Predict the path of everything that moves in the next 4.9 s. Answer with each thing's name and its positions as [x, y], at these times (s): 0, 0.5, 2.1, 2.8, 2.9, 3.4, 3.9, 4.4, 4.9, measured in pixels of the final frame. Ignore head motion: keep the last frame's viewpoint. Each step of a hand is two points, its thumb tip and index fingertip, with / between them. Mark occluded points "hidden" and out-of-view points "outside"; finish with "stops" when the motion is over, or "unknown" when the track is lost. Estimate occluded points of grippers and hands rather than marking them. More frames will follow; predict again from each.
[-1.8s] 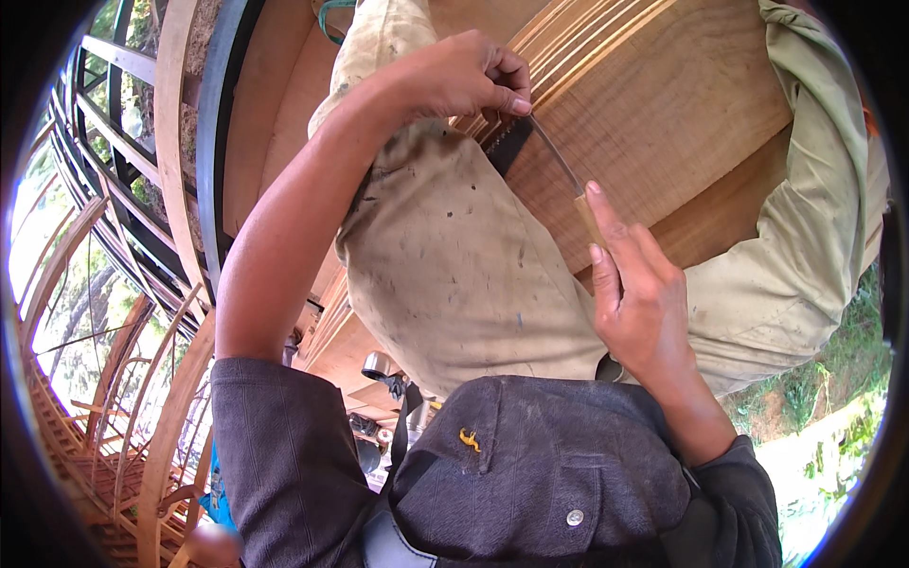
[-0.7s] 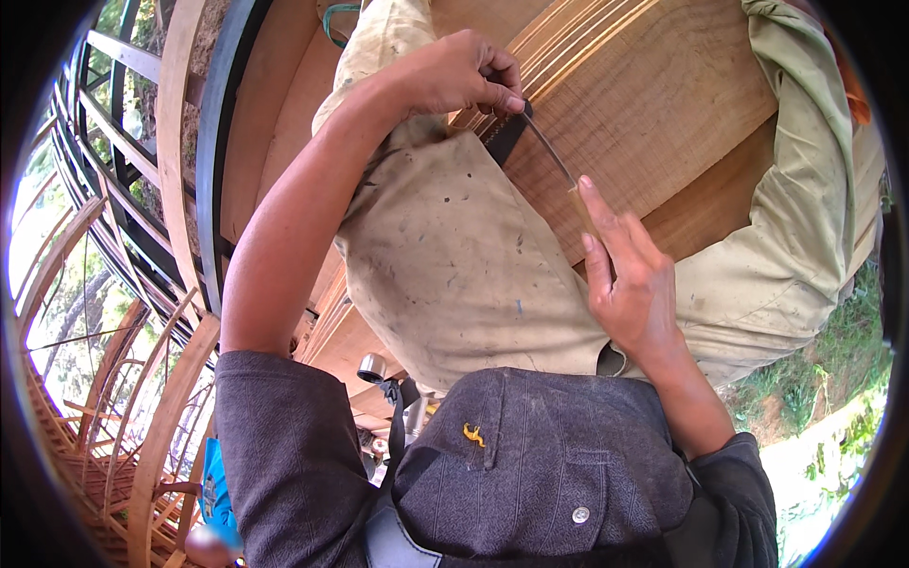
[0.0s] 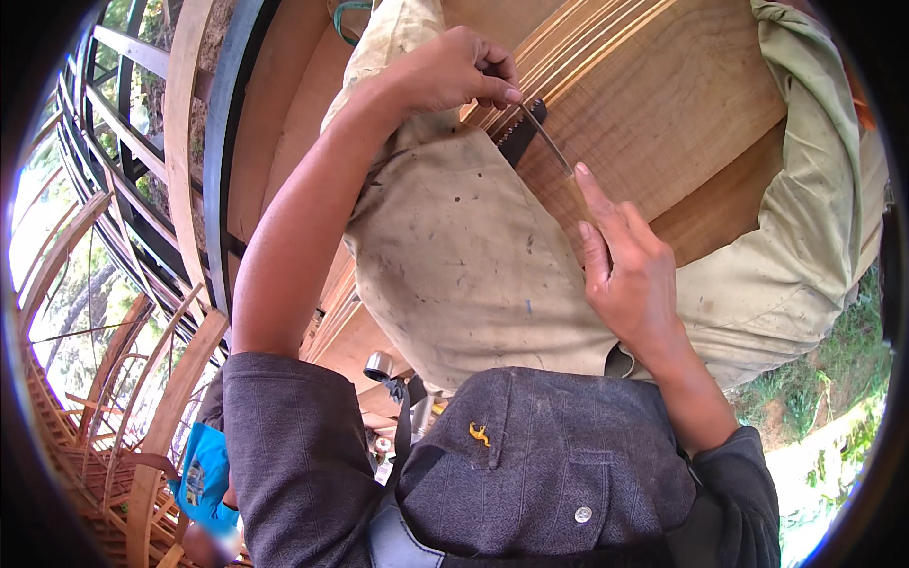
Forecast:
metal file with wooden handle: [564, 166] [576, 174] [538, 119] [576, 172] [578, 175] [534, 142] [577, 173] [563, 154] [639, 161]
left hand: [515, 99]/[505, 97] [529, 104]/[516, 102] [493, 69]/[486, 66] [525, 101]/[516, 96] [526, 105]/[518, 98] [491, 76]/[482, 74] [540, 103]/[523, 99] [529, 89]/[513, 83] [548, 104]/[531, 97]
right hand: [584, 230]/[578, 168] [595, 236]/[592, 174] [568, 183]/[557, 120] [595, 234]/[590, 172] [596, 236]/[593, 176] [563, 201]/[552, 139] [597, 237]/[594, 177] [584, 215]/[577, 157] [650, 227]/[651, 175]

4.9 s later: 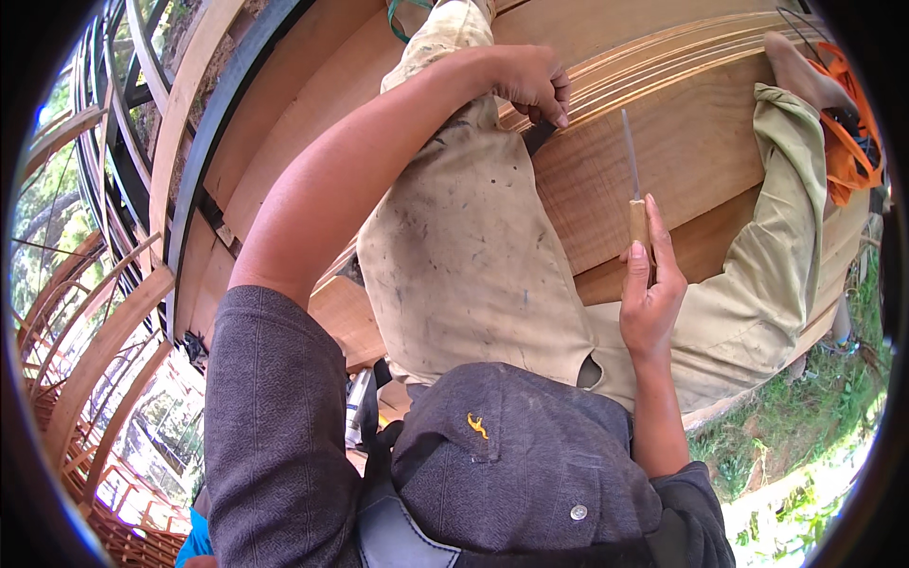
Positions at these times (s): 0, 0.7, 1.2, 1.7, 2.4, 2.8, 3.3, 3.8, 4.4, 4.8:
metal file with wooden handle: [635, 189] [610, 207] [589, 204] [591, 200] [578, 186] [597, 185] [585, 159] [598, 186] [586, 165] [580, 193]
left hand: [567, 128]/[553, 119] [580, 145]/[567, 117] [571, 106]/[560, 117] [568, 133]/[559, 128] [545, 122]/[538, 116] [562, 122]/[552, 116] [544, 110]/[544, 105] [550, 127]/[543, 123] [542, 113]/[536, 106] [544, 117]/[533, 118]
right hand: [636, 245]/[643, 203] [615, 261]/[621, 219] [601, 258]/[606, 207] [602, 252]/[607, 196] [590, 240]/[593, 185] [613, 238]/[612, 185] [609, 209]/[600, 156] [616, 239]/[611, 185] [607, 215]/[598, 159] [598, 248]/[597, 194]

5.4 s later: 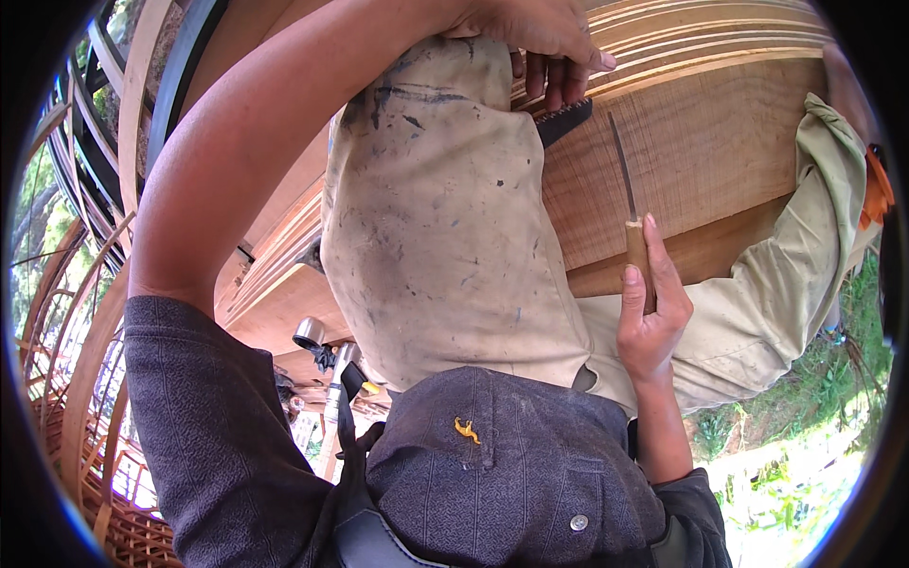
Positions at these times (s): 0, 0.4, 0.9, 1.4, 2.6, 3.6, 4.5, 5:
metal file with wooden handle: [632, 209] [609, 206] [603, 194] [580, 165] [581, 171] [576, 130] [582, 134] [659, 176]
left hand: [614, 67]/[568, 97] [579, 90]/[568, 105] [561, 110]/[554, 99] [524, 73]/[518, 64] [533, 88]/[529, 79] [521, 58]/[523, 51] [529, 65]/[525, 53] [537, 72]/[565, 100]
right hand: [635, 264]/[650, 215] [619, 265]/[629, 212] [617, 253]/[624, 196] [599, 226]/[601, 166] [592, 237]/[600, 176] [595, 197]/[596, 135] [600, 202]/[601, 139] [661, 239]/[672, 191]

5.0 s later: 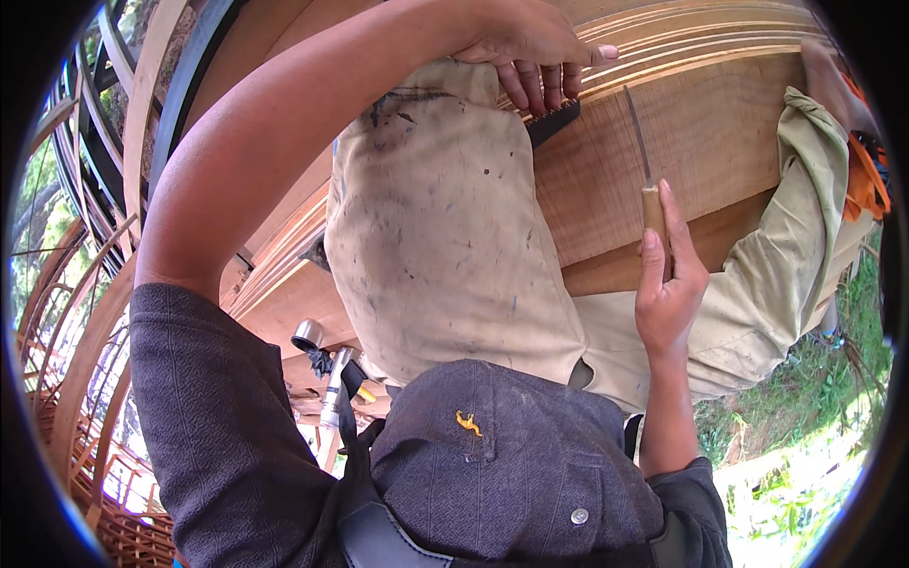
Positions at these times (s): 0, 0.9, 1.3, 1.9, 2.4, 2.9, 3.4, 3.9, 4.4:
metal file with wooden handle: [646, 173] [591, 190] [554, 124] [588, 187] [548, 123] [657, 191] [624, 206] [586, 194] [589, 192]
left hand: [531, 77]/[558, 105] [555, 117]/[544, 111] [507, 58]/[505, 50] [550, 110]/[543, 100] [499, 58]/[495, 55] [558, 103]/[542, 90] [568, 109]/[560, 92] [537, 118]/[534, 114] [551, 117]/[543, 110]
right hand: [650, 232]/[658, 186] [602, 247]/[608, 190] [572, 183]/[570, 122] [599, 246]/[605, 189] [572, 178]/[566, 119] [653, 249]/[670, 208] [625, 260]/[640, 215] [596, 252]/[604, 197] [607, 253]/[608, 201]

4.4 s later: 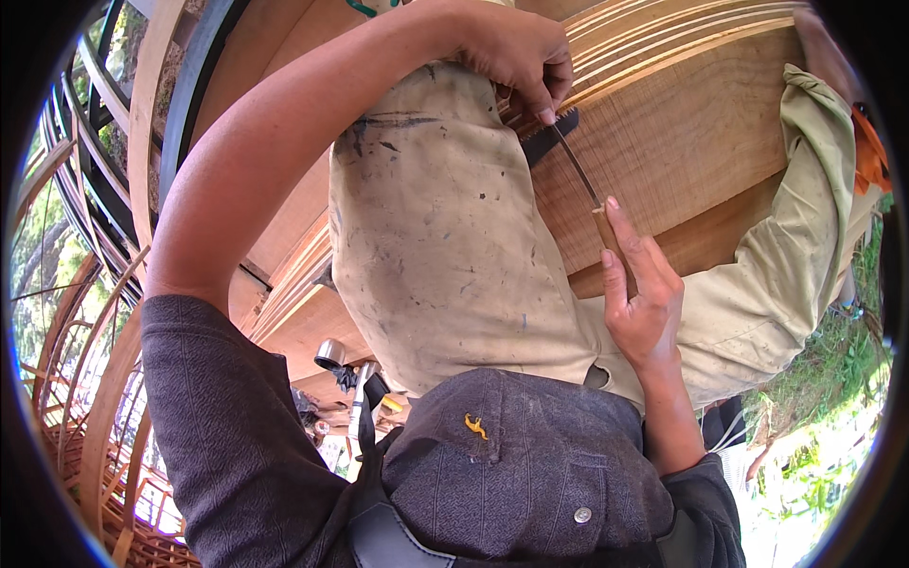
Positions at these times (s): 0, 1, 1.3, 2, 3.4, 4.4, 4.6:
left hand: [546, 122]/[538, 114] [539, 116]/[536, 105] [538, 113]/[535, 104] [534, 110]/[528, 99] [539, 116]/[535, 105] [529, 104]/[531, 96] [535, 114]/[534, 100]
right hand: [615, 256]/[612, 204] [594, 252]/[601, 198] [597, 253]/[601, 198] [588, 251]/[595, 197] [588, 257]/[598, 201] [592, 246]/[599, 191] [597, 252]/[603, 196]

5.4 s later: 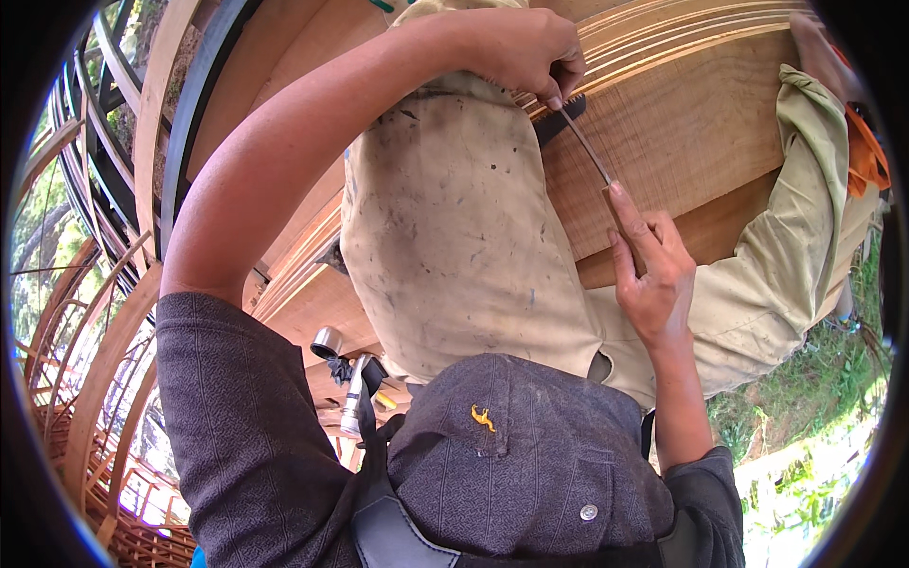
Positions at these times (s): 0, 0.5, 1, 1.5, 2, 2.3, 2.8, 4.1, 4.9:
metal file with wooden handle: [602, 175] [584, 142] [592, 172] [589, 185] [558, 129] [577, 178] [580, 174] [546, 124] [585, 175]
left hand: [550, 105]/[554, 92] [528, 80]/[529, 69] [548, 98]/[544, 89] [547, 111]/[536, 101] [504, 65]/[507, 59] [529, 102]/[523, 91] [533, 93]/[529, 84] [500, 63]/[495, 57] [527, 98]/[521, 91]
right hand: [616, 237]/[613, 185] [612, 208]/[591, 152] [612, 230]/[610, 177] [605, 243]/[607, 189] [577, 191]/[573, 133] [588, 237]/[595, 181] [588, 230]/[592, 175] [564, 187]/[565, 128] [596, 235]/[603, 179]

